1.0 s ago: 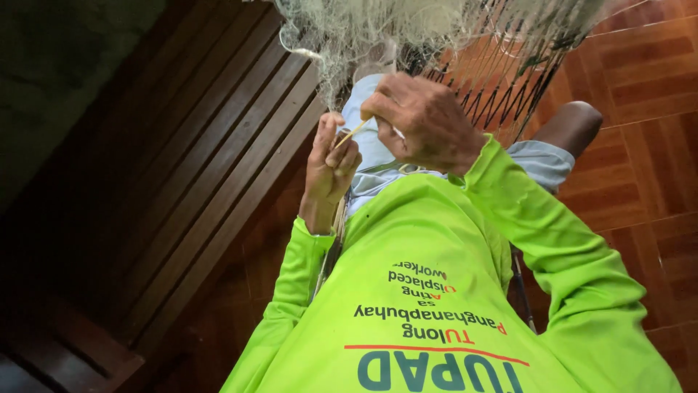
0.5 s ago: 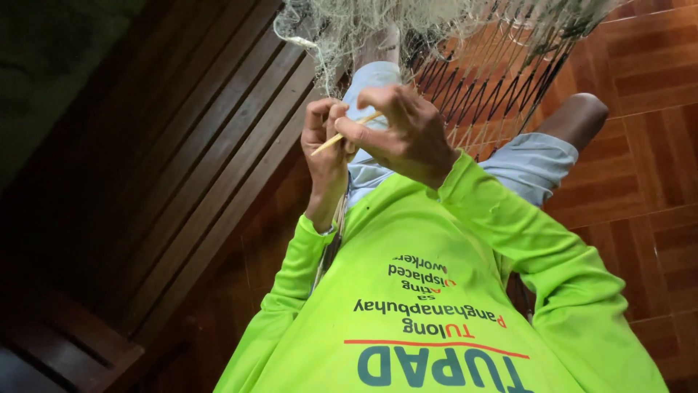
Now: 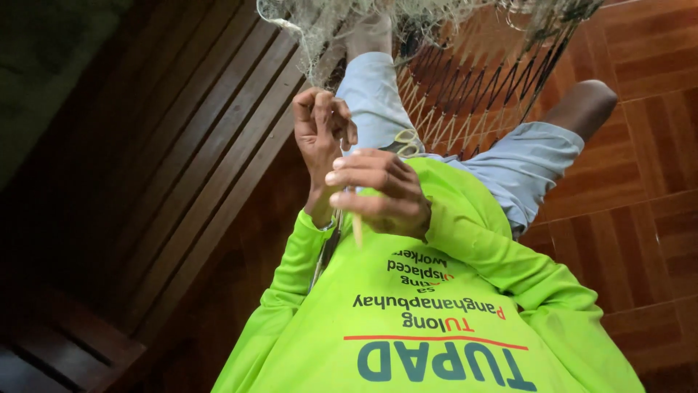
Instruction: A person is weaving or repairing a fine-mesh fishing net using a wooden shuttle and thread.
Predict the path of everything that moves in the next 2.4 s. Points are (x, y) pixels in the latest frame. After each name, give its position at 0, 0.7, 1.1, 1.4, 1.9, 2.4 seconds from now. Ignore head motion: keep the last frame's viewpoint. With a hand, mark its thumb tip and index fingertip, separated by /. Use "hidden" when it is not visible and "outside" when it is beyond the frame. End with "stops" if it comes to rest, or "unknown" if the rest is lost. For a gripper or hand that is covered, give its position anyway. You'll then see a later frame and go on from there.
yellow wooden netting shuttle: (356, 213) (401, 130) (411, 106) (416, 131) (398, 151) (408, 147)
white fine-mesh fishing net: (336, 22) (349, 19) (352, 19) (350, 24) stops
left hand: (320, 100)/(325, 94) (330, 92)/(338, 89) (333, 94)/(341, 92) (347, 98)/(348, 97) (365, 103)/(355, 106) (371, 105)/(359, 110)
right hand: (348, 213)/(324, 206) (396, 139)/(385, 134) (383, 116)/(381, 107) (384, 125)/(385, 120) (363, 145)/(364, 142) (376, 144)/(375, 143)

